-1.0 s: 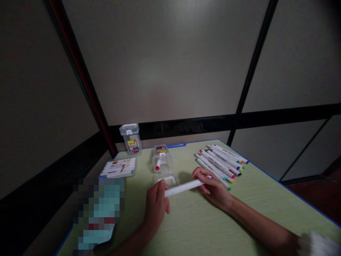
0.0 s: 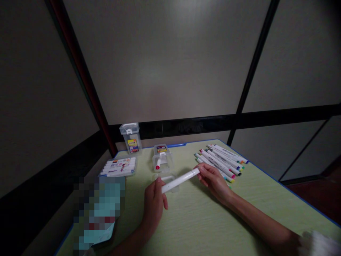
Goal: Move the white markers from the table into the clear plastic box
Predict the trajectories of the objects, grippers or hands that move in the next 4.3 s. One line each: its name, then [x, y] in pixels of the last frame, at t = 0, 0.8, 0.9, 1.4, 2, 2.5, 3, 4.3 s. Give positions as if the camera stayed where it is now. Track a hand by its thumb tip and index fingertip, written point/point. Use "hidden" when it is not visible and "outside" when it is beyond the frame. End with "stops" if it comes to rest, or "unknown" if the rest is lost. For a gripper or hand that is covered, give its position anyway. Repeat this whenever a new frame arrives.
white marker with purple ends: [180, 181] [181, 182] [182, 181] [188, 184] [187, 184] [187, 183] [185, 184] [180, 179]
left hand: [163, 176]/[167, 190] [164, 176]/[167, 187] [166, 177]/[169, 186] [177, 195]/[180, 193] [175, 190]/[177, 192] [174, 186]/[175, 194] [171, 184]/[169, 200] [163, 177]/[166, 196]
right hand: [198, 167]/[197, 173] [196, 167]/[205, 183] [196, 167]/[206, 183] [200, 164]/[207, 179] [200, 164]/[208, 179] [199, 164]/[207, 180] [198, 166]/[205, 182] [196, 167]/[196, 172]

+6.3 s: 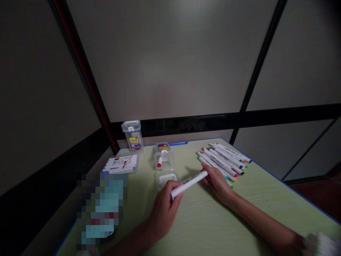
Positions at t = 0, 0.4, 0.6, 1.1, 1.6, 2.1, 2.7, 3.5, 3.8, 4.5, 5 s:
left hand: [181, 193]/[182, 191] [179, 187]/[179, 189] [179, 186]/[178, 191] [175, 180]/[176, 199] [172, 176]/[175, 196] [171, 176]/[175, 196] [175, 181]/[171, 195] [184, 195]/[183, 195] [184, 193]/[182, 194] [182, 190]/[180, 194] [184, 193]/[183, 195]
right hand: [201, 162]/[207, 181] [201, 163]/[206, 181] [200, 163]/[206, 181] [202, 164]/[206, 182] [202, 167]/[199, 170] [202, 166]/[198, 170] [201, 165]/[205, 178] [201, 164]/[207, 179] stops

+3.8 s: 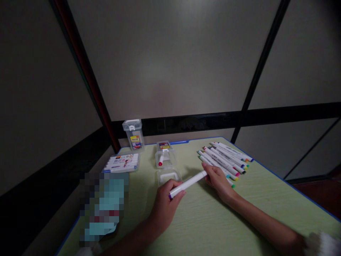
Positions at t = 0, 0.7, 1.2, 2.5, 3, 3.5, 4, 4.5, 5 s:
left hand: [184, 191]/[183, 192] [183, 188]/[181, 192] [184, 191]/[184, 193] [185, 190]/[183, 195] [183, 186]/[180, 201] [180, 179]/[182, 197] [176, 178]/[181, 194] stops
right hand: [201, 163]/[207, 179] [202, 163]/[206, 180] [202, 163]/[207, 179] [201, 164]/[206, 176] [201, 165]/[206, 178] [200, 165]/[201, 174] [200, 165]/[198, 167] [200, 165]/[200, 171] [199, 165]/[205, 175]

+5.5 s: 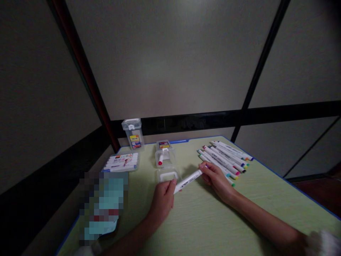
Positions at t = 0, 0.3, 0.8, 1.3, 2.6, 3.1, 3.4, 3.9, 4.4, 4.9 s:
left hand: [176, 178]/[178, 194] [180, 178]/[176, 195] [179, 178]/[176, 195] [176, 178]/[176, 197] [171, 174]/[171, 188] [169, 171]/[170, 184] [168, 172]/[169, 184] [169, 172]/[170, 184] [173, 177]/[172, 187] [177, 179]/[175, 186]
right hand: [198, 165]/[201, 172] [198, 165]/[201, 171] [199, 165]/[201, 172] [199, 164]/[205, 174] [198, 166]/[207, 188] [199, 167]/[208, 186] [197, 169]/[202, 184] [197, 170]/[202, 179] [198, 166]/[203, 179] [199, 165]/[205, 178]

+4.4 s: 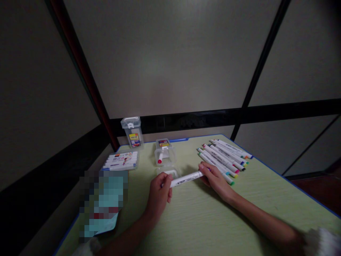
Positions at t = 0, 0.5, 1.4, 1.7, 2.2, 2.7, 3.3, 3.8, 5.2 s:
left hand: [172, 175]/[172, 185] [177, 177]/[175, 184] [174, 175]/[174, 183] [169, 172]/[175, 183] [168, 171]/[173, 182] [166, 170]/[172, 182] [169, 172]/[174, 183] [169, 173]/[172, 177] [170, 173]/[170, 177]
right hand: [198, 165]/[203, 178] [198, 163]/[205, 176] [198, 163]/[199, 178] [199, 162]/[198, 176] [197, 165]/[197, 172] [195, 168]/[195, 173] [198, 164]/[196, 176] stops

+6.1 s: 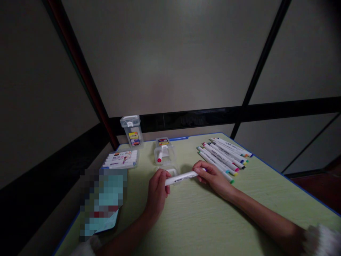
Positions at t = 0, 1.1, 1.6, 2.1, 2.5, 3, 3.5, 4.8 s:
right hand: [194, 168]/[194, 174] [194, 167]/[195, 176] [194, 165]/[194, 175] [202, 158]/[195, 173] [201, 158]/[194, 173] [199, 161]/[194, 173] [197, 162]/[194, 174] [196, 163]/[194, 175]

